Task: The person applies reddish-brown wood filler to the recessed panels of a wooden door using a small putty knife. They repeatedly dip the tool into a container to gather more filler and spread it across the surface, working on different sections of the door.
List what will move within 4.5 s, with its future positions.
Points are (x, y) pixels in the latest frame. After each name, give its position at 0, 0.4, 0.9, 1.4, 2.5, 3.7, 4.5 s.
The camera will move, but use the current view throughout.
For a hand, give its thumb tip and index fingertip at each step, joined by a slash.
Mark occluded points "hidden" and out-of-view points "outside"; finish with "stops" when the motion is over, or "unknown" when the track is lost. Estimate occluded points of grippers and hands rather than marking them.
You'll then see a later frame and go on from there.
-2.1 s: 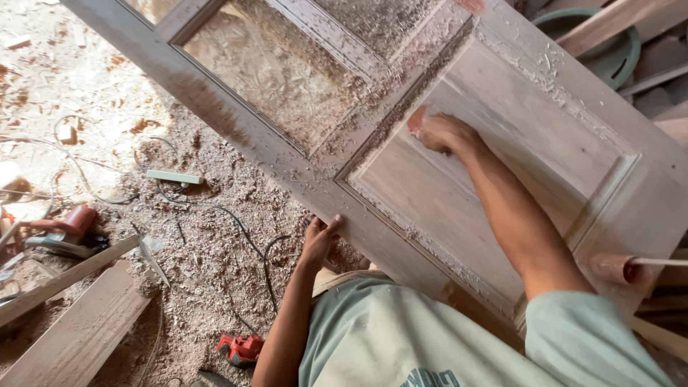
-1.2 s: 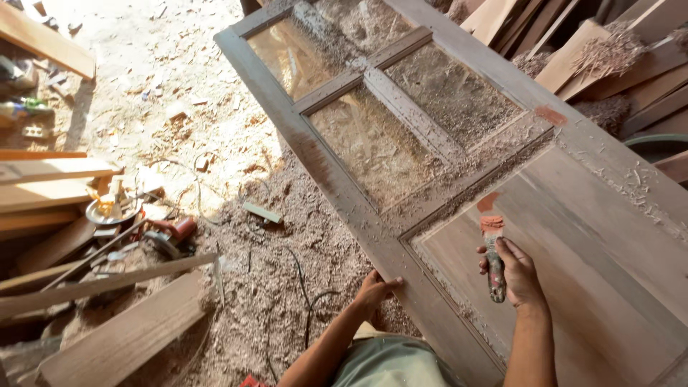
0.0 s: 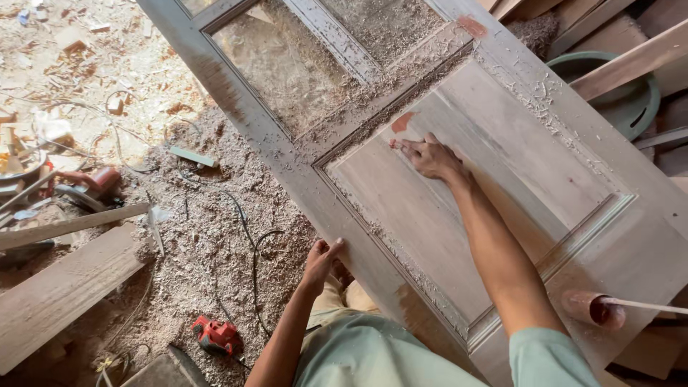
small putty knife: (414, 151) (413, 138) (395, 136) (392, 135) (456, 212) (399, 124) (455, 210)
left hand: (340, 240)/(336, 241) (344, 239)/(340, 237) (345, 239)/(342, 240) (345, 240)/(341, 239) (340, 239)/(336, 240) (356, 263)/(355, 260) (354, 260)/(353, 258)
right hand: (404, 150)/(400, 142) (407, 144)/(398, 136) (402, 146)/(405, 148) (388, 137)/(390, 137) (457, 216)/(464, 218) (408, 131)/(407, 129) (468, 223)/(461, 222)

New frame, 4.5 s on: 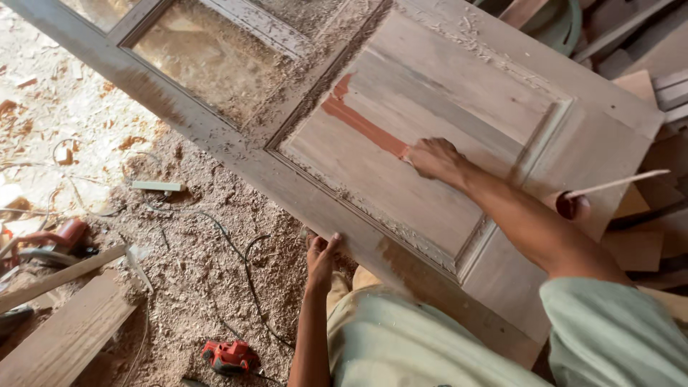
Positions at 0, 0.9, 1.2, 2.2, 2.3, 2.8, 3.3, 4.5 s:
small putty knife: (413, 157) (423, 153) (448, 173) (474, 186) (485, 196) (506, 197) (466, 180) (534, 299)
left hand: (337, 235)/(337, 235) (341, 240)/(344, 244) (343, 241)/(346, 245) (344, 237)/(346, 241) (344, 238)/(346, 242) (346, 238)/(349, 244) (345, 236)/(348, 239) (480, 208)/(486, 180)
right hand: (428, 164)/(422, 167) (417, 158)/(420, 155) (453, 178)/(447, 177) (479, 190)/(470, 189) (490, 197)/(475, 199) (500, 198)/(493, 199) (472, 187)/(466, 189) (521, 304)/(514, 303)

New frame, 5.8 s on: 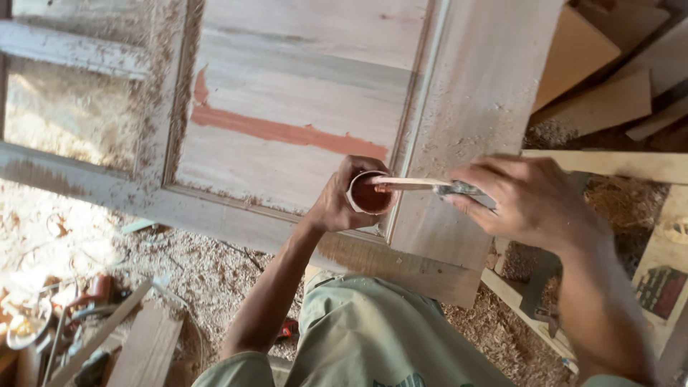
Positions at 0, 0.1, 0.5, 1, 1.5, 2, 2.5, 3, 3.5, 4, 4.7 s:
small putty knife: (443, 190) (418, 196) (372, 197) (369, 195) (387, 195) (400, 204) (401, 206) (363, 214) (271, 177) (209, 221) (187, 227)
cup of reddish-brown filler with stirring stick: (371, 193) (364, 195) (356, 202) (340, 215) (344, 215) (350, 225) (329, 221) (273, 217) (153, 212) (153, 205) (167, 214)
left hand: (386, 217)/(376, 169) (368, 219)/(372, 170) (361, 242)/(357, 187) (351, 253)/(337, 195) (355, 252)/(346, 195) (372, 263)/(352, 203) (357, 254)/(324, 200) (292, 258)/(268, 196) (160, 254)/(134, 192) (163, 232)/(121, 181) (180, 227)/(127, 188)
right hand: (454, 201)/(452, 184) (440, 198)/(431, 182) (396, 201)/(381, 176) (399, 203)/(379, 178) (415, 206)/(400, 179) (429, 215)/(414, 191) (429, 219)/(411, 195) (386, 229)/(374, 202) (297, 206)/(282, 172) (238, 239)/(213, 208) (224, 251)/(198, 225)

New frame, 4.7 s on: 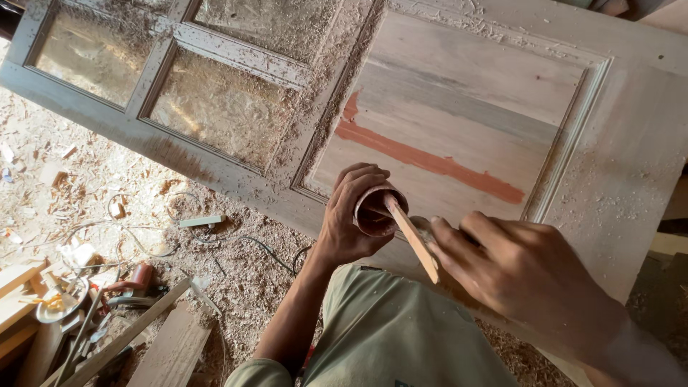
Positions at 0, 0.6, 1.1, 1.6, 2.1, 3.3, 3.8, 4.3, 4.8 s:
small putty knife: (421, 228) (421, 233) (416, 230) (441, 239) (463, 246) (617, 281) outside outside (616, 176)
cup of reddish-brown filler with stirring stick: (378, 212) (380, 219) (375, 211) (319, 196) (346, 178) (527, 253) (601, 263) (648, 232) (648, 232)
left hand: (397, 226)/(385, 179) (409, 234)/(391, 190) (403, 226)/(381, 185) (352, 204)/(314, 182) (374, 190)/(347, 170) (591, 288)/(573, 247) (627, 298)/(636, 254) (515, 254)/(522, 248) (426, 193)/(398, 173)
right hand: (460, 259)/(437, 228) (429, 258)/(421, 228) (431, 248)/(426, 235) (470, 254)/(449, 247) (469, 262)/(460, 255) (594, 293)/(605, 283) (656, 275)/(671, 266) outside (617, 175)/(601, 178)

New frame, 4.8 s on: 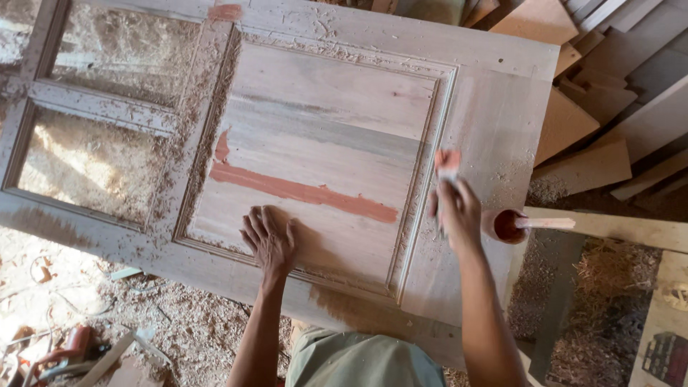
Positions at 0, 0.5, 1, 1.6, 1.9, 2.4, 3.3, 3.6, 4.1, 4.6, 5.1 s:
small putty knife: (446, 185) (435, 97) (430, 88) (436, 89) (446, 90) (464, 117) (442, 128) (445, 86) (445, 95) (446, 85) (453, 91)
right hand: (445, 185)/(437, 187) (432, 111)/(436, 91) (437, 97)/(431, 89) (455, 104)/(447, 107) (442, 94)/(440, 87) (456, 123)/(442, 113) (451, 127)/(441, 133) (449, 94)/(440, 90) (451, 99)/(452, 98) (440, 66)/(441, 74) (450, 99)/(472, 60)

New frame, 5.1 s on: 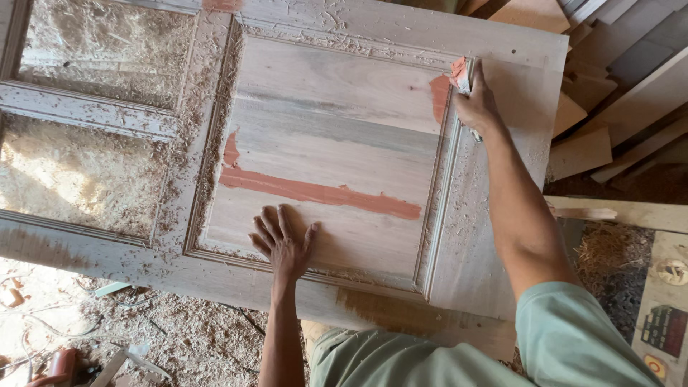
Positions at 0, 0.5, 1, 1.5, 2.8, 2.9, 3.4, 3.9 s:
small putty knife: (464, 88) (465, 89) (456, 74) (449, 79) (480, 67) (482, 66) (460, 87) (451, 78)
right hand: (462, 97)/(483, 57) (461, 98)/(480, 61) (455, 83)/(463, 47) (455, 85)/(453, 52) (467, 72)/(473, 69) (468, 72)/(475, 61) (456, 91)/(449, 81) (452, 85)/(436, 84)

